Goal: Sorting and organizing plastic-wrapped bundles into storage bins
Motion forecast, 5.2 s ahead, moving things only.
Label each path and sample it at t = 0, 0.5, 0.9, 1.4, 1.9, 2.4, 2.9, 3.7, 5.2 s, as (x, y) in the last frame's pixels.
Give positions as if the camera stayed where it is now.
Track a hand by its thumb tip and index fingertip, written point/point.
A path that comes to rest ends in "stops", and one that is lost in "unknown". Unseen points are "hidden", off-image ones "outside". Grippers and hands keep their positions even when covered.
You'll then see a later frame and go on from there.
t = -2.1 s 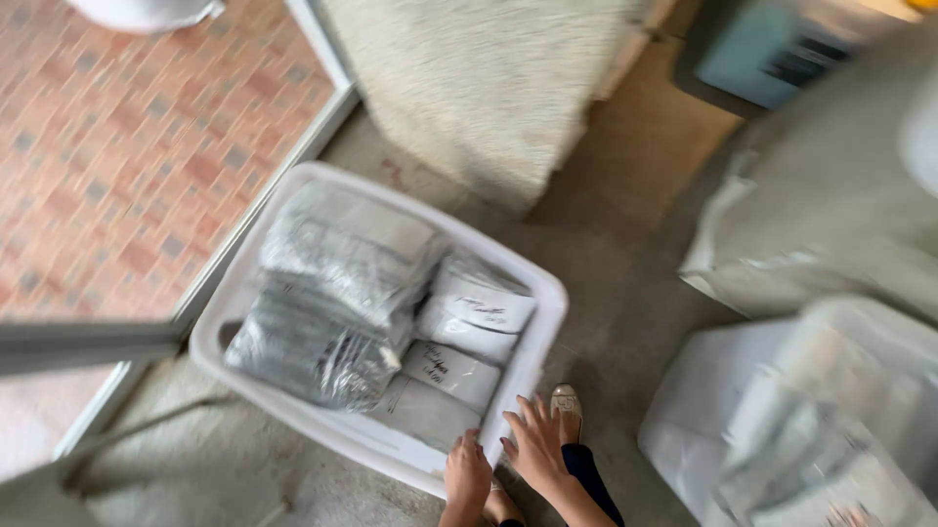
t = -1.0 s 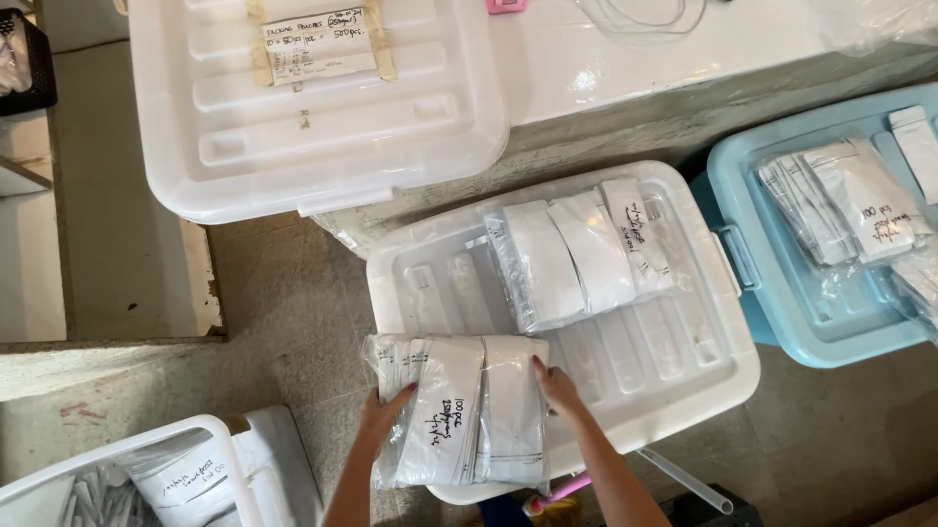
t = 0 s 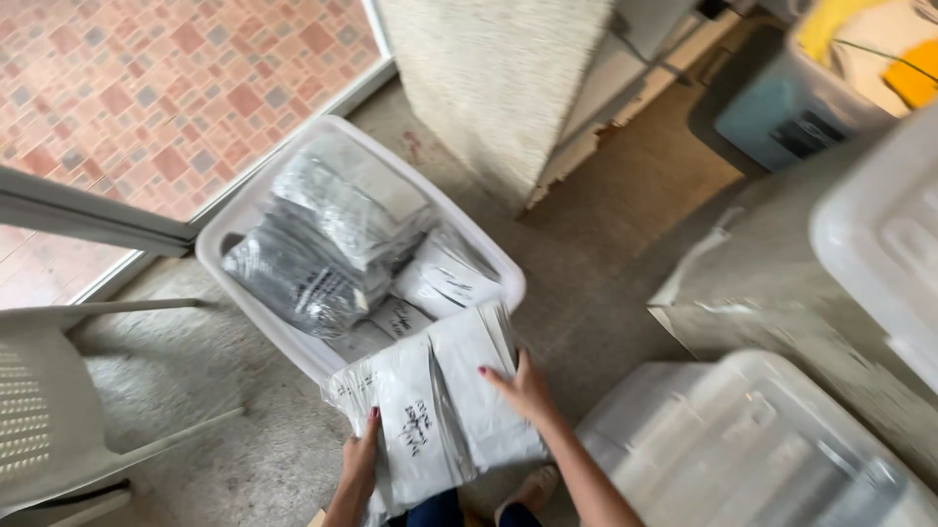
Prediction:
plastic-wrapped bundle of white pouches (250 gram label): (437, 410) (427, 285) (440, 281) stops
plastic-wrapped bundle of white pouches (100 pcs label): outside outside outside outside outside outside outside outside (669, 510)
left hand: (376, 411)/(376, 426) (422, 345)/(392, 323) (453, 299)/(432, 252) (452, 291)/(432, 253) (430, 307)/(441, 290) (614, 420)/(622, 418) outside outside outside
right hand: (483, 369)/(504, 349) (447, 275)/(454, 237) (450, 295)/(436, 241) (445, 284)/(435, 243) (450, 294)/(446, 288) (638, 439)/(642, 427) outside outside unknown

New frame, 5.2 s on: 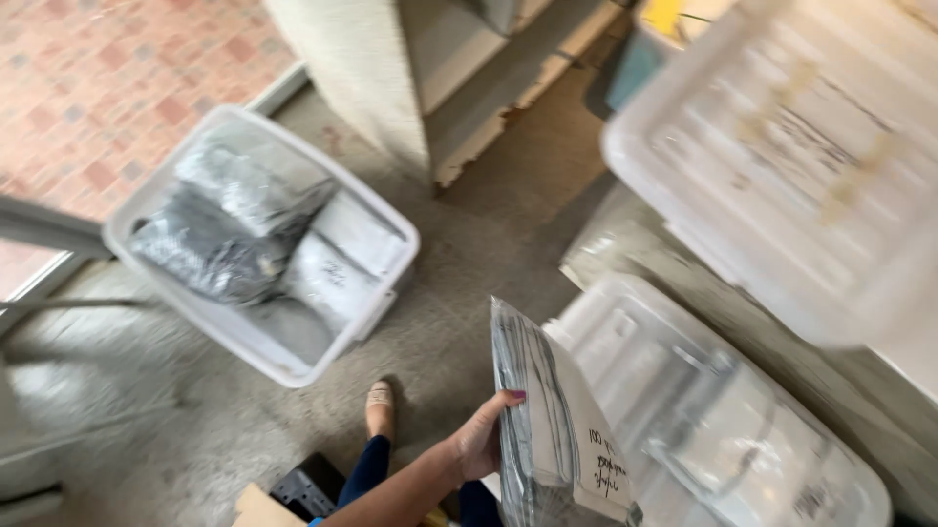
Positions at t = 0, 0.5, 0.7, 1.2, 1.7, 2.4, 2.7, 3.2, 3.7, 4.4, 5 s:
plastic-wrapped bundle of white pouches (100 pcs label): (560, 432) (518, 430) (519, 429) (502, 467) (465, 458) (336, 398) (298, 317) (295, 311) (302, 309) (292, 303) (287, 283)
left hand: (521, 398)/(546, 411) (471, 417)/(491, 444) (470, 418)/(489, 436) (451, 427)/(471, 446) (435, 435)/(431, 448) (283, 427)/(315, 421) (275, 365)/(282, 364) (311, 336)/(266, 294) (319, 338)/(275, 297) (318, 337)/(281, 291) (274, 179)/(243, 160)

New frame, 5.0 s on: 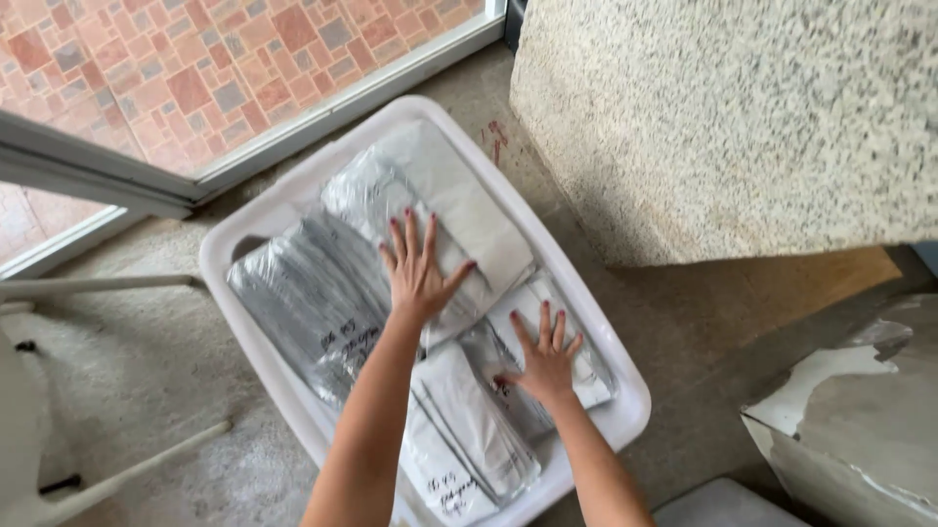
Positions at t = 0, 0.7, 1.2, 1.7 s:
left hand: (474, 264)/(433, 215) (479, 228)/(448, 188) (477, 233)/(459, 195) (489, 422)/(486, 398)
right hand: (496, 376)/(513, 310) (497, 379)/(509, 314) (501, 377)/(509, 312) (503, 462)/(497, 433)

